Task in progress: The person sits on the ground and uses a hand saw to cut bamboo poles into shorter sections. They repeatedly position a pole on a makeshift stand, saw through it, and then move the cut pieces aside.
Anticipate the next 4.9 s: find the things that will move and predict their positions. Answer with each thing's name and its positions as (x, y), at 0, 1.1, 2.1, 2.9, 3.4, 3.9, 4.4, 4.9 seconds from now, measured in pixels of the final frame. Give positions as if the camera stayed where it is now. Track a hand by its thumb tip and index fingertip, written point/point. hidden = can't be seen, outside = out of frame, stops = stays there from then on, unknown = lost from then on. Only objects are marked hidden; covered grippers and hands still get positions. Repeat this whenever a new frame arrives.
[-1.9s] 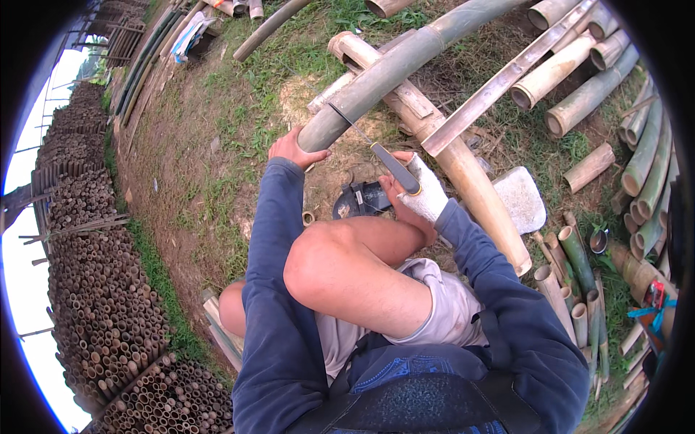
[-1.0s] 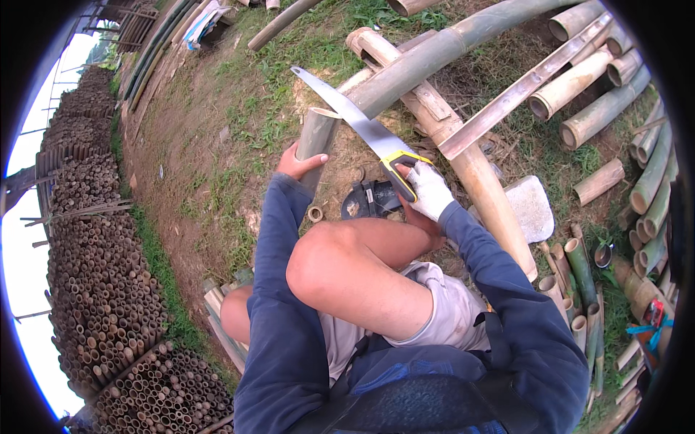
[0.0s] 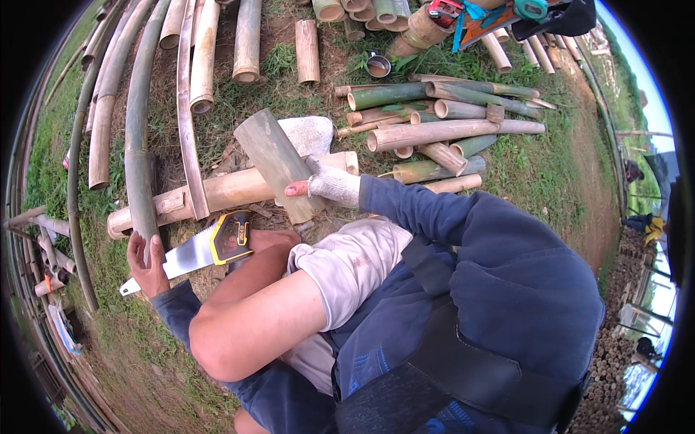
thick grey-green bamboo pole: (137, 125) (138, 134) (149, 274) outside outside outside outside outside
short grey-green bamboo section: (277, 161) (472, 141) hidden hidden hidden hidden hidden hidden
left hand: (153, 238)/(136, 234) (172, 248)/(143, 244) outside outside (372, 430)/outside outside outside (417, 413)/(426, 419)
right hand: (286, 195)/(295, 166) (440, 155)/(450, 144) (133, 129)/(131, 152) (86, 371)/(95, 352) outside outside outside outside

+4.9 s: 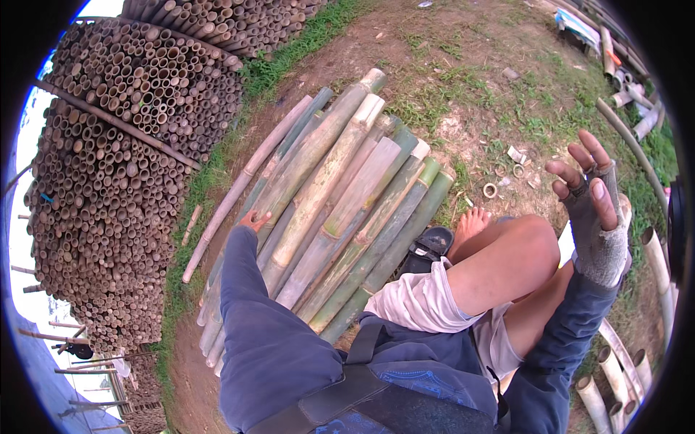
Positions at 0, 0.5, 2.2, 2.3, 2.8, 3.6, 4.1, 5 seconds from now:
thick grey-green bamboo pole: (304, 157) (318, 138) hidden hidden hidden hidden hidden hidden
left hand: (271, 218)/(253, 210) (288, 196)/(265, 187) (505, 120)/(521, 103) (579, 157)/(598, 148) (638, 252)/(656, 232) (635, 254)/(647, 239) stops
right hand: (597, 174)/(580, 132) (601, 183)/(595, 142) (567, 308)/(569, 314) (567, 309)/(568, 314) (557, 308)/(570, 315) (555, 307)/(567, 314) (554, 310)/(566, 318) (552, 312)/(566, 322)

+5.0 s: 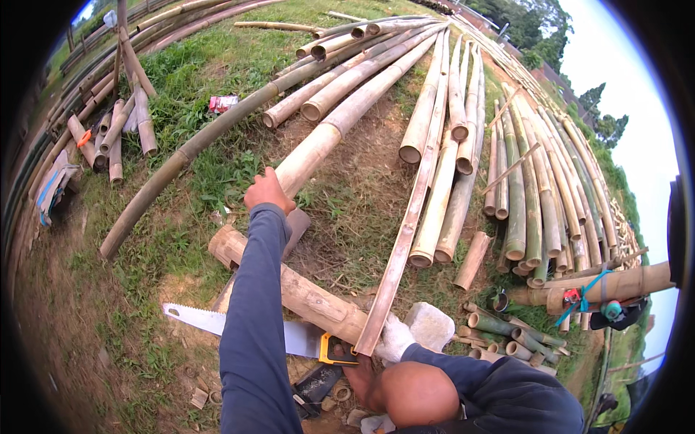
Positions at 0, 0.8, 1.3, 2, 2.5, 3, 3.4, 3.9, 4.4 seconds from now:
long split bamboo strip: (418, 195) (426, 202) (457, 204) (477, 183) (471, 184) stops
thick pale tan bamboo pole: (347, 114) (359, 110) (371, 111) (376, 108) (377, 111) (393, 111) (404, 110) (361, 115) (340, 105)
right hand: (366, 343)/(374, 312) (422, 246)/(406, 240) (466, 235)/(448, 223) (463, 239)/(478, 227) (453, 201)/(465, 190) (459, 222)/(461, 223) (450, 231)/(457, 224) (460, 230)/(465, 227) (378, 142)/(380, 129)

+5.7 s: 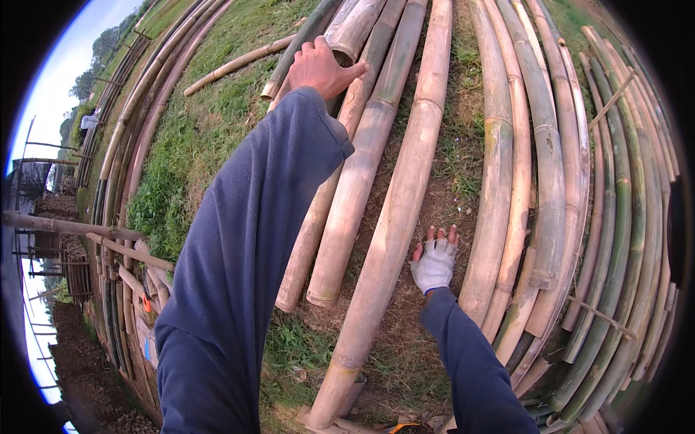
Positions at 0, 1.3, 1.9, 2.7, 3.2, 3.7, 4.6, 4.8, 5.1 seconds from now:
long cracked grey-green bamboo pole: (356, 24) (338, 183) (294, 329) (356, 427) outside outside outside outside outside
left hand: (367, 73)/(321, 44) (306, 389)/(268, 366) (292, 382)/(266, 369) outside outside outside outside outside outside
right hand: (422, 247)/(434, 229) (423, 243)/(435, 225) (422, 253)/(438, 240) (402, 374)/(408, 361) outside/(373, 428) outside/(356, 424) outside/(357, 424) outside/(348, 432) outside

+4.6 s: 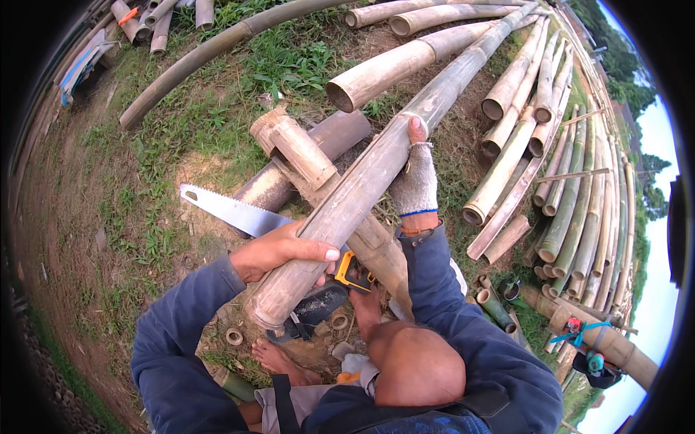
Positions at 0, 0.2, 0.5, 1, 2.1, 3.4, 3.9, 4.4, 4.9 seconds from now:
hand saw with yellow and black handle: (261, 222) (261, 222) (261, 222) (261, 222) (309, 221) (386, 317) (452, 350) (387, 275) (346, 293)
long cracked grey-green bamboo pole: (426, 111) (417, 112) (369, 129) (383, 169) (345, 166) (344, 182) (313, 198) (323, 178) (335, 155)
left hand: (334, 255)/(339, 242) (318, 280)/(321, 244) (225, 352)/(205, 289) (236, 383)/(218, 348) (209, 369)/(185, 340) (229, 336)/(205, 319) (200, 329)/(182, 316) (201, 362)/(178, 316) (214, 336)/(190, 308)
right hand: (421, 122)/(397, 122) (414, 128)/(381, 127) (322, 211)/(297, 186) (333, 308)/(325, 299) (344, 288)/(349, 261) (422, 378)/(426, 353) (517, 417)/(503, 389) (452, 376)/(424, 342) (418, 375)/(386, 325)

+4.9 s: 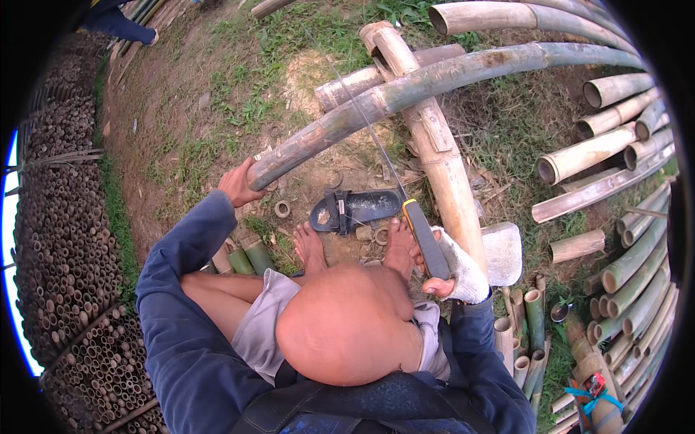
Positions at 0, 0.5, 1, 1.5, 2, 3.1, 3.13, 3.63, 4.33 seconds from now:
hand saw with yellow and black handle: (396, 182) (371, 147) (372, 143) (369, 144) (402, 208) (417, 226) (414, 225) (408, 203) (408, 226)
long cracked grey-green bamboo pole: (434, 79) (418, 75) (415, 76) (418, 85) stops
left hand: (264, 193)/(256, 162) (279, 170)/(268, 138) (324, 152)/(307, 103) (339, 146)/(321, 113) (338, 147)/(321, 118) (342, 146)/(321, 118) (342, 146)/(322, 118) (338, 149)/(319, 121) (336, 146)/(316, 120)
right hand: (422, 296)/(420, 235) (405, 272)/(406, 219) (393, 244)/(405, 205) (397, 214)/(409, 189) (427, 287)/(442, 262) (442, 292)/(450, 269) (443, 312)/(451, 292) (432, 277)/(442, 252) (438, 317)/(447, 302)

